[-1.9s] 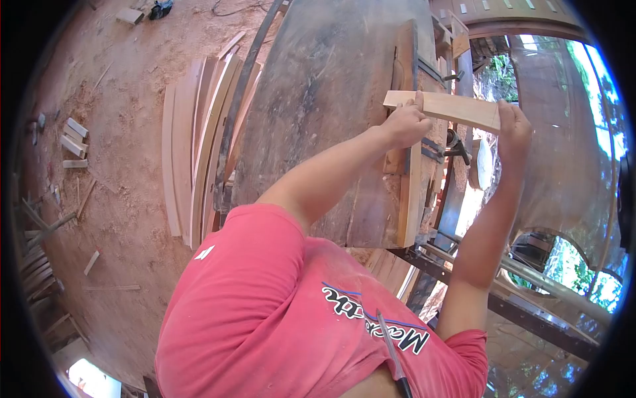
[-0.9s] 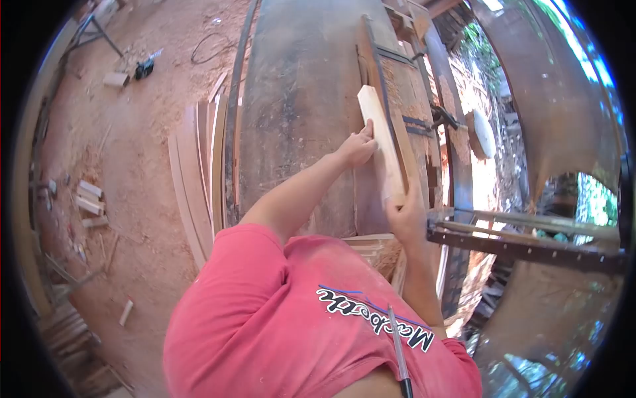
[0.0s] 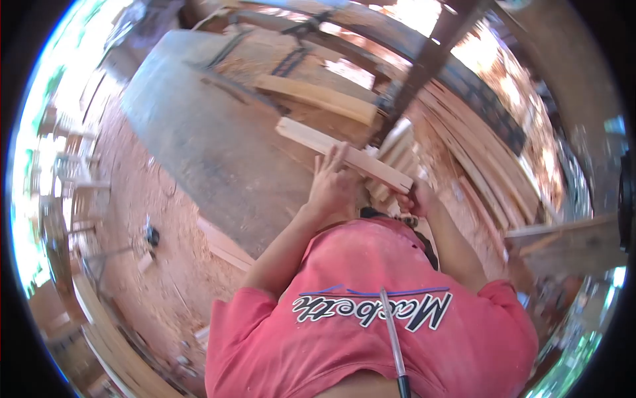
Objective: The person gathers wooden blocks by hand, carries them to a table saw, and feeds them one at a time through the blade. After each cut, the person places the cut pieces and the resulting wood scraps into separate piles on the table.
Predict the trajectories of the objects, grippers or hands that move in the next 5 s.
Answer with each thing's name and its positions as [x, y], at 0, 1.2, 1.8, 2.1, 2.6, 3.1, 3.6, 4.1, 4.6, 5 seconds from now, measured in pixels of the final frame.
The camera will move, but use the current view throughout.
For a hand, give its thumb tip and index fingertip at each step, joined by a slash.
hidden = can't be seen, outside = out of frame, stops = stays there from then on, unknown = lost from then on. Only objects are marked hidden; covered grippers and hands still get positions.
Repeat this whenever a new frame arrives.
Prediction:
orange-brown wooden block: [318, 98] [311, 117] [289, 139] [285, 155] [290, 132] [285, 129] [276, 124] [269, 119] [266, 117] [262, 116]
left hand: [350, 184]/[343, 185] [325, 117]/[319, 123] [326, 162]/[315, 159] [296, 159]/[298, 168] [286, 142]/[285, 135] [277, 132]/[285, 129] [274, 126]/[282, 129] [268, 122]/[274, 122] [266, 119]/[272, 122] [253, 117]/[261, 116]
right hand: [405, 174]/[390, 187] [424, 217]/[427, 221] [338, 203]/[331, 169] [330, 187]/[326, 163] [333, 169]/[323, 144] [330, 173]/[317, 143] [321, 164]/[306, 137] [311, 159]/[297, 131] [306, 156]/[293, 128] [301, 151]/[290, 124]

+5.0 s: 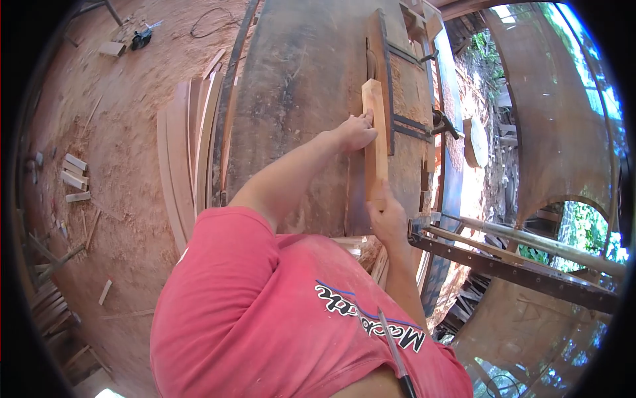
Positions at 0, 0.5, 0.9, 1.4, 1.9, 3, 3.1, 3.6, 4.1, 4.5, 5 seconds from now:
orange-brown wooden block: [377, 141] [410, 114] [416, 84] [418, 64] [389, 139] [375, 170] [375, 170] [374, 158] [374, 146] [373, 143] [394, 134]
left hand: [372, 132]/[368, 133] [387, 112]/[387, 96] [392, 96]/[386, 83] [395, 87]/[392, 90] [374, 137]/[372, 138] [379, 170]/[369, 170] [378, 173]/[368, 174] [374, 163]/[368, 164] [376, 151]/[370, 152] [376, 147]/[370, 148] [383, 130]/[377, 136]
right hand: [371, 204]/[387, 179] [447, 137]/[449, 132] [467, 66]/[465, 75] [460, 30]/[455, 37] [393, 194]/[409, 178] [362, 225]/[377, 212] [366, 227]/[384, 212] [362, 224]/[378, 199] [363, 211]/[378, 185] [363, 206]/[379, 179] [408, 186]/[417, 167]

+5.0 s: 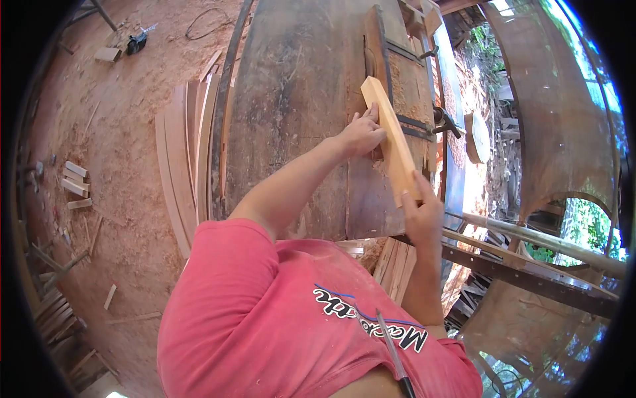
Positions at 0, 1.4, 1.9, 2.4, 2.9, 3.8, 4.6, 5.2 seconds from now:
orange-brown wooden block: [394, 137] [415, 64] [381, 155] [373, 184] [365, 198] [349, 195] [344, 242] hidden
left hand: [382, 133]/[377, 138] [397, 92]/[397, 100] [373, 147]/[373, 135] [370, 197]/[357, 192] [355, 194]/[346, 184] [344, 194]/[341, 189] [330, 205]/[321, 197] [281, 272]/[277, 266]
right hand: [408, 191]/[417, 172] [461, 29]/[459, 39] [381, 216]/[405, 195] [360, 244]/[372, 237] [353, 253]/[376, 244] [387, 256]/[363, 249] [357, 278]/[363, 268] [333, 341]/[332, 341]

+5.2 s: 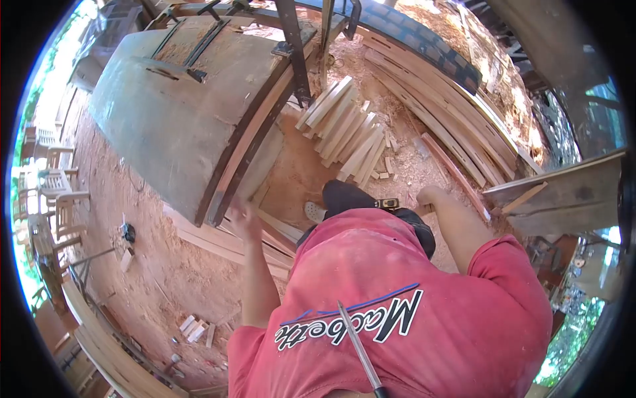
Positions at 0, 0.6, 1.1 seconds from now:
left hand: [244, 202]/[245, 202] [328, 302]/[330, 305] [333, 335]/[337, 333]
right hand: [421, 205]/[423, 207] [358, 214]/[359, 208] [367, 212]/[370, 213]

